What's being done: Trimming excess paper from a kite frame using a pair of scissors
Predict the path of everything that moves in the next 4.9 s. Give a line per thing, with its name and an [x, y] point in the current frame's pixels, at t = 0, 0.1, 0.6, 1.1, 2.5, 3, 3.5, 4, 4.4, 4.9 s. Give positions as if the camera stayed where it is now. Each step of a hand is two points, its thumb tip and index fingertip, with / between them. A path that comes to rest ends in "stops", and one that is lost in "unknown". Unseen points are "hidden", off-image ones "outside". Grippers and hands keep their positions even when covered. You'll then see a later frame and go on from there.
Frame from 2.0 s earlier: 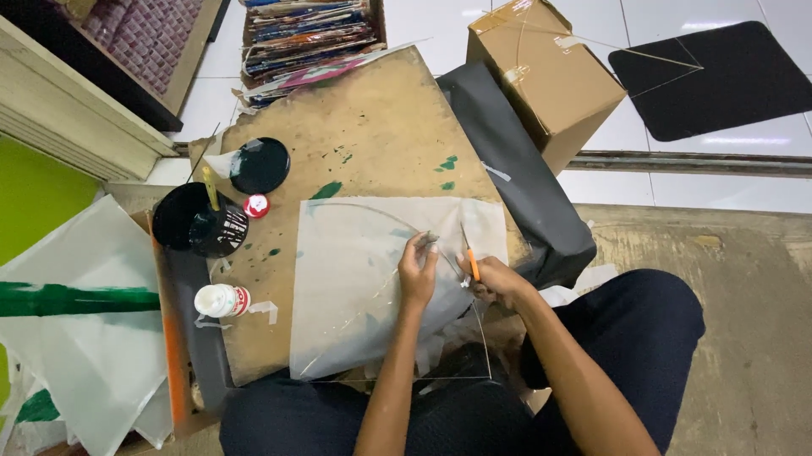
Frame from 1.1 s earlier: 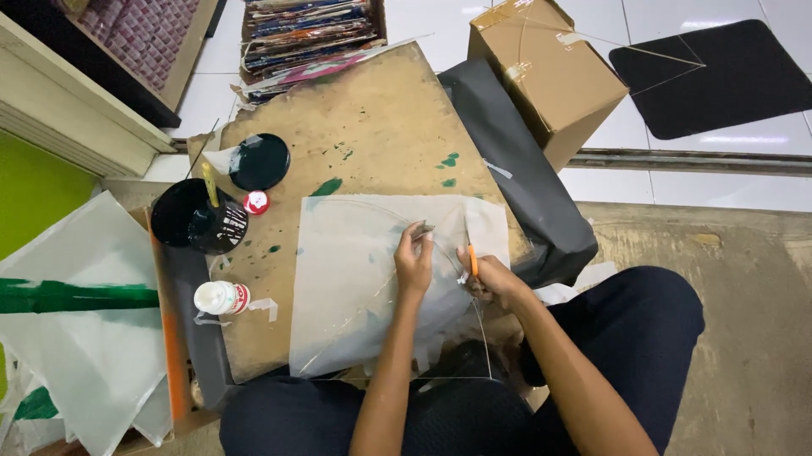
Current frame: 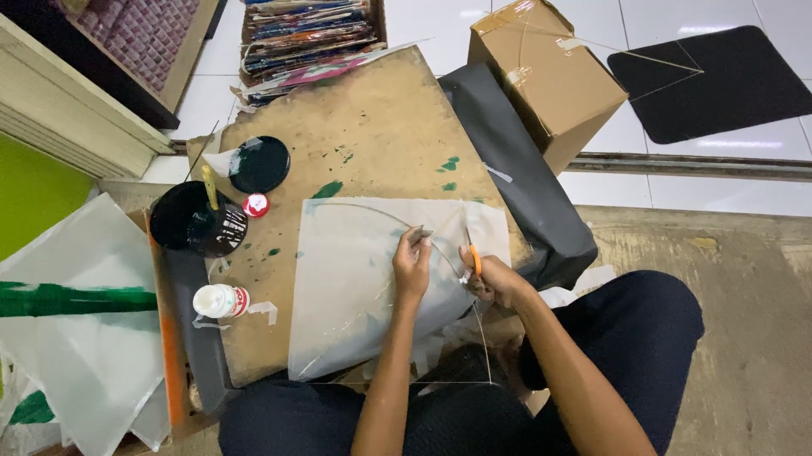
orange-handled scissors: [473, 255] [474, 253] [474, 252] [473, 251] [472, 247] [473, 245] [472, 246] [474, 243] [475, 238] [475, 234]
right hand: [455, 256]/[466, 276] [456, 249]/[466, 271] [457, 248]/[468, 270] [454, 247]/[468, 270] [455, 243]/[466, 264] [456, 241]/[467, 263] [455, 242]/[468, 265] [456, 240]/[469, 261] [458, 234]/[470, 257] [458, 228]/[471, 251]

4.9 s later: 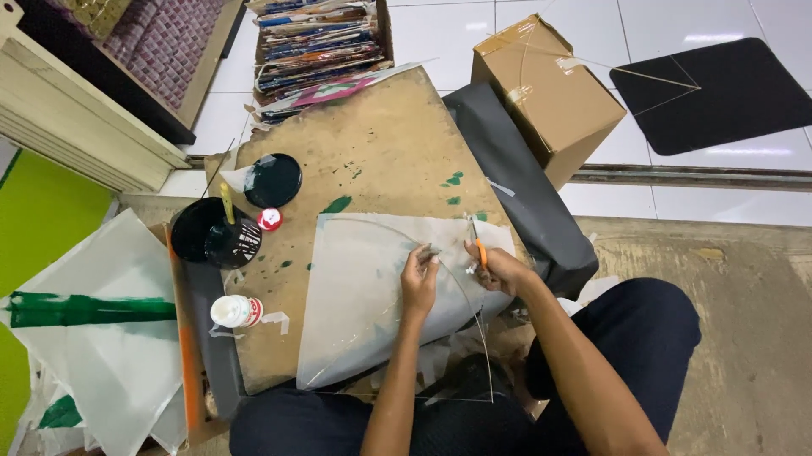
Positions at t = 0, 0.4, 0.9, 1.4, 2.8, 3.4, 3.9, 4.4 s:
orange-handled scissors: [480, 248] [479, 248] [488, 241] [495, 239] [460, 245] [465, 255] [449, 273] [436, 333]
white paper kite with bamboo frame: [397, 301] [398, 301] [399, 300] [403, 261] [399, 225] [423, 224] stops
left hand: [435, 257]/[428, 245] [435, 257]/[427, 245] [437, 256]/[429, 245] [443, 207]/[432, 192] [404, 254]/[397, 229] [400, 256]/[388, 229] [401, 289]/[381, 264] [363, 311]/[350, 297]
right hand: [462, 242]/[475, 264] [463, 248]/[476, 266] [470, 233]/[478, 252] [472, 251]/[479, 218] [441, 264]/[434, 225] [455, 258]/[437, 254] [438, 284]/[424, 275] [430, 342]/[427, 358]

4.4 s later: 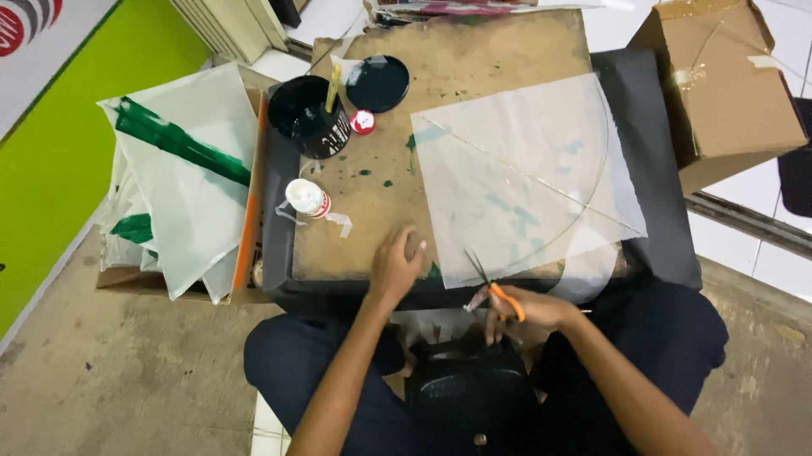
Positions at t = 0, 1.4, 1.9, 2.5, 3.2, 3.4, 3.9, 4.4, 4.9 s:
orange-handled scissors: [495, 290] [481, 316] [483, 318] [474, 315] [462, 308] [460, 308] stops
left hand: [426, 242]/[416, 225] [446, 280]/[437, 271] [445, 280]/[437, 270] [441, 280]/[432, 269] stops
right hand: [490, 295]/[473, 310] [468, 319]/[460, 331] [473, 320]/[464, 340] [463, 317]/[459, 337] [450, 311]/[452, 333] [447, 311]/[454, 334] [444, 309]/[454, 335] [441, 309]/[454, 331] [438, 307]/[452, 335]

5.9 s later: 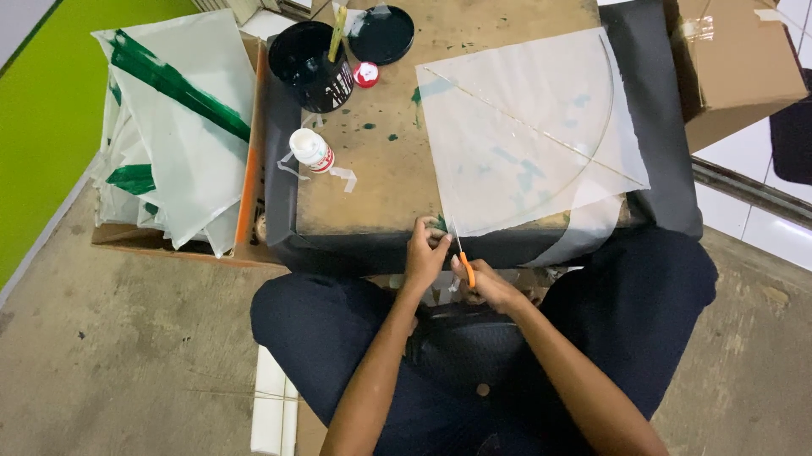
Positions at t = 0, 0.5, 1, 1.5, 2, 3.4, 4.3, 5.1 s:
orange-handled scissors: [463, 258] [461, 258] [462, 257] [461, 256] [461, 256] [457, 249] [455, 238] [464, 257]
left hand: [448, 237]/[435, 222] [449, 236]/[436, 221] [449, 236]/[436, 222] [448, 236]/[436, 223] [449, 236]/[437, 223] [446, 237]/[436, 226] [440, 235]/[429, 224] [414, 216]/[409, 216]
right hand: [447, 258]/[465, 286] [445, 258]/[461, 288] [444, 256]/[463, 284] [443, 252]/[460, 280] [441, 251]/[462, 280] [441, 245]/[458, 272] [440, 233]/[453, 263] [449, 260]/[461, 288]

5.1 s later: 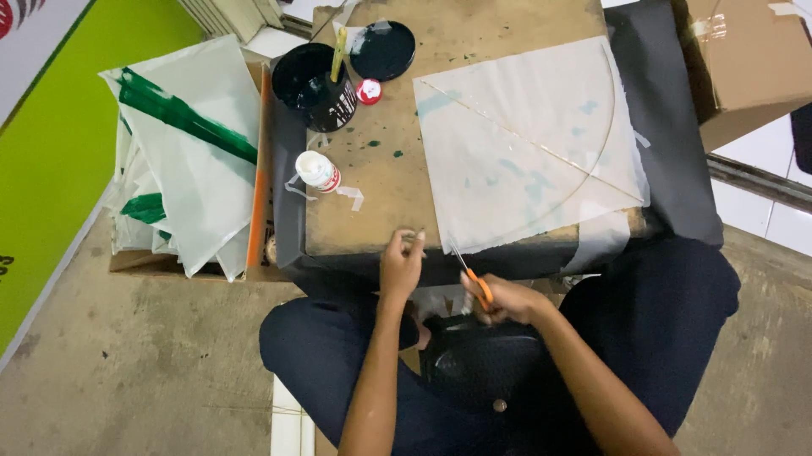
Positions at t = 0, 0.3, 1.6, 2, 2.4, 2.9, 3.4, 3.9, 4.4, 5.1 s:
orange-handled scissors: [472, 276] [530, 278] [529, 223] [534, 237] [533, 246] [527, 248] [517, 249] [499, 242] [496, 241] [491, 238]
white paper kite with bamboo frame: [529, 143] [529, 143] [533, 119] [535, 119] [535, 118] stops
left hand: [420, 235]/[415, 234] [420, 228]/[411, 219] [486, 239]/[470, 229] [495, 252]/[483, 225] [487, 244]/[485, 235] [488, 236]/[485, 235] [481, 234]/[478, 232] [478, 229]/[476, 227] [474, 231]/[473, 228] [473, 232]/[471, 232]
right hand: [457, 280]/[471, 308] [517, 291]/[504, 290] [518, 234]/[520, 248] [523, 229]/[525, 260] [558, 239]/[516, 258] [517, 227]/[534, 283] [507, 235]/[526, 272] [483, 240]/[494, 270] [478, 240]/[492, 269] [476, 261]/[494, 273]

